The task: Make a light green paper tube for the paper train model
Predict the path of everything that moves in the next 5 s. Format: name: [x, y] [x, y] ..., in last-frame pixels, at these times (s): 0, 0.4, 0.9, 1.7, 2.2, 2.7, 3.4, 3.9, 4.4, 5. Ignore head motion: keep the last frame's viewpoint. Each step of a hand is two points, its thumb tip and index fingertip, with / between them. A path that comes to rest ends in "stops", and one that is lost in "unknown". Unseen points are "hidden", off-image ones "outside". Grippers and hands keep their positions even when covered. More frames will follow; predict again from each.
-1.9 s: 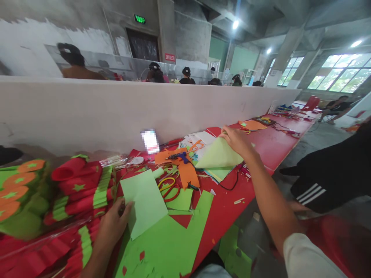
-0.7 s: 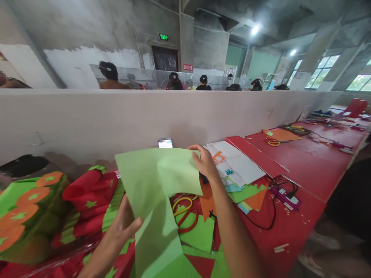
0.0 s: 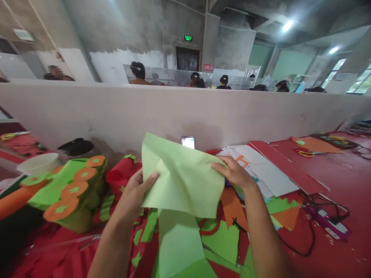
large light green paper sheet: [183, 178] [196, 196] [224, 162] [224, 155] [212, 193] [197, 204] [197, 208] [201, 208] [204, 209] [206, 216]
small light green paper sheet: [180, 241] [180, 241] [180, 241] [186, 217] [194, 162] [191, 174] [194, 176] [195, 178] [194, 183] [175, 208]
left hand: [161, 173]/[162, 169] [160, 174]/[161, 171] [164, 172]/[167, 167] [176, 188]/[178, 190] [164, 167]/[164, 168] [166, 168]/[163, 166] [175, 172]/[172, 170] [175, 173]/[170, 160] [174, 179]/[176, 171] [185, 190]/[188, 178]
right hand: [213, 167]/[207, 162] [222, 178]/[215, 166] [226, 158]/[222, 157] [233, 154]/[232, 151] [217, 169]/[212, 160] [222, 185]/[209, 173] [209, 167]/[206, 165] [208, 165]/[205, 160] [207, 167]/[204, 159] [195, 178]/[192, 175]

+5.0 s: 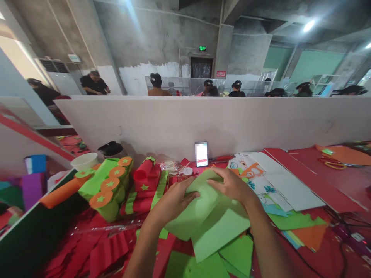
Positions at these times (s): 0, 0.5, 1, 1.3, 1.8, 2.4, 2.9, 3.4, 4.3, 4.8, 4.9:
large light green paper sheet: [219, 220] [228, 213] [231, 222] [234, 224] [224, 235] [186, 194] [174, 192] [191, 206] [180, 173] stops
small light green paper sheet: [190, 208] [187, 201] [195, 203] [202, 209] [195, 231] [158, 213] [150, 216] [163, 221] [157, 189] [158, 188] [160, 187]
red and yellow scissors: hidden hidden hidden hidden hidden hidden [216, 212] [224, 213] [242, 216] [222, 231] [222, 229]
left hand: [199, 193]/[202, 182] [188, 183]/[189, 181] [200, 189]/[199, 190] [204, 194]/[204, 195] [192, 215]/[190, 210] [162, 217]/[161, 211] [155, 216]/[154, 211] [159, 218]/[155, 213] [152, 190]/[148, 186] [154, 187]/[151, 184] [155, 188]/[152, 184]
right hand: [209, 182]/[205, 179] [230, 181]/[227, 174] [228, 184]/[224, 180] [221, 181]/[223, 187] [213, 192]/[211, 194] [244, 168]/[237, 167] [228, 208]/[221, 206] unknown

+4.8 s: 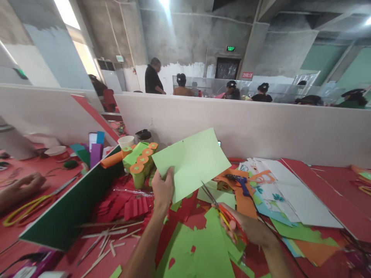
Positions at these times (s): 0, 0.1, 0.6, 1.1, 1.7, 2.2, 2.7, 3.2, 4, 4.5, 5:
large light green paper sheet: [192, 162] [194, 162] [197, 168] [198, 168] [197, 165] [196, 164] [198, 171] [200, 174] [196, 168] [200, 168] [201, 169]
small light green paper sheet: [175, 170] [176, 169] [182, 175] [183, 174] [181, 173] [180, 173] [181, 178] [185, 180] [181, 175] [184, 174] [186, 175]
red and yellow scissors: [221, 211] [221, 209] [216, 209] [216, 208] [215, 206] [214, 205] [212, 210] [212, 211] [217, 207] stops
left hand: [173, 168]/[170, 166] [173, 169]/[171, 166] [178, 172]/[175, 169] [179, 171]/[177, 169] [177, 170]/[175, 168] [177, 171]/[174, 168] [177, 175]/[164, 165] [179, 178]/[170, 166] [183, 178]/[184, 173] [188, 181]/[186, 171] [188, 182]/[186, 172]
right hand: [225, 224]/[213, 209] [223, 224]/[210, 210] [215, 211]/[206, 206] [215, 208]/[207, 206] [212, 210]/[208, 203] [210, 209]/[207, 204] [215, 213]/[205, 207] [209, 210]/[204, 210] [216, 207]/[209, 208] stops

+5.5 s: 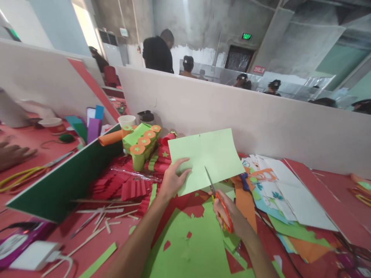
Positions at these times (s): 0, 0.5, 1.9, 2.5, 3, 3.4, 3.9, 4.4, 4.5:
large light green paper sheet: [206, 160] [205, 159] [211, 162] [210, 161] [215, 165] [214, 165] [218, 167] stops
small light green paper sheet: [189, 164] [188, 164] [193, 168] [192, 168] [196, 170] [196, 171] [200, 173] stops
left hand: [190, 170]/[189, 160] [189, 169]/[188, 160] [193, 172]/[194, 163] [193, 172]/[193, 163] [196, 174]/[197, 165] [197, 174]/[197, 165] [200, 177]/[200, 167] stops
right hand: [214, 199]/[209, 195] [212, 199]/[209, 194] [219, 198]/[214, 188] [215, 197]/[213, 189] [219, 197]/[214, 190] [217, 196]/[215, 191] [221, 196]/[216, 190] [219, 194]/[217, 191] [218, 194]/[217, 190]

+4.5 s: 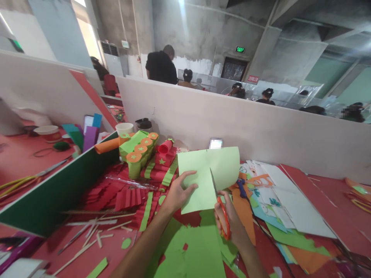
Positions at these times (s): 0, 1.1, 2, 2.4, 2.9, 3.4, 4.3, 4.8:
large light green paper sheet: [214, 173] [220, 175] [223, 176] [224, 176] [227, 176] [228, 175] [231, 177] [232, 177]
small light green paper sheet: [196, 180] [199, 184] [203, 187] [203, 187] [206, 190] [206, 191] [210, 196] [210, 197]
red and yellow scissors: [219, 202] [222, 201] [225, 200] [225, 200] [227, 199] [228, 199] [232, 197] [233, 197]
left hand: [197, 184]/[197, 173] [201, 188]/[201, 175] [204, 191]/[204, 177] [204, 191]/[204, 177] [207, 194]/[207, 180] [207, 194]/[207, 180] [210, 199]/[211, 183] [211, 199]/[212, 184]
right hand: [215, 202]/[214, 198] [217, 200]/[216, 195] [222, 199]/[219, 194] [221, 198]/[220, 195] [225, 198]/[221, 194] [223, 197]/[222, 194] [228, 196]/[226, 191] [230, 195]/[227, 191]

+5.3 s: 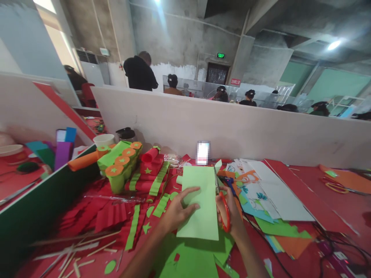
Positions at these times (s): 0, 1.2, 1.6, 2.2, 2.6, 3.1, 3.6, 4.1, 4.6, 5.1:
large light green paper sheet: [218, 176] [215, 177] [215, 177] [206, 187] [206, 186] [225, 171] [212, 215] [214, 219] [214, 219] [209, 210]
small light green paper sheet: [198, 202] [197, 201] [186, 194] [170, 183] [169, 182] [168, 183] [167, 182] [185, 199] [243, 185] [259, 202]
red and yellow scissors: [220, 198] [226, 196] [241, 194] [251, 218] stops
right hand: [216, 195]/[216, 193] [222, 193]/[222, 189] [237, 195]/[240, 192] [217, 208]/[211, 185] [217, 201]/[200, 185] [243, 192]/[230, 170] [202, 249]/[195, 229] [202, 195]/[201, 189] [255, 187]/[254, 184] [256, 189]/[258, 181]

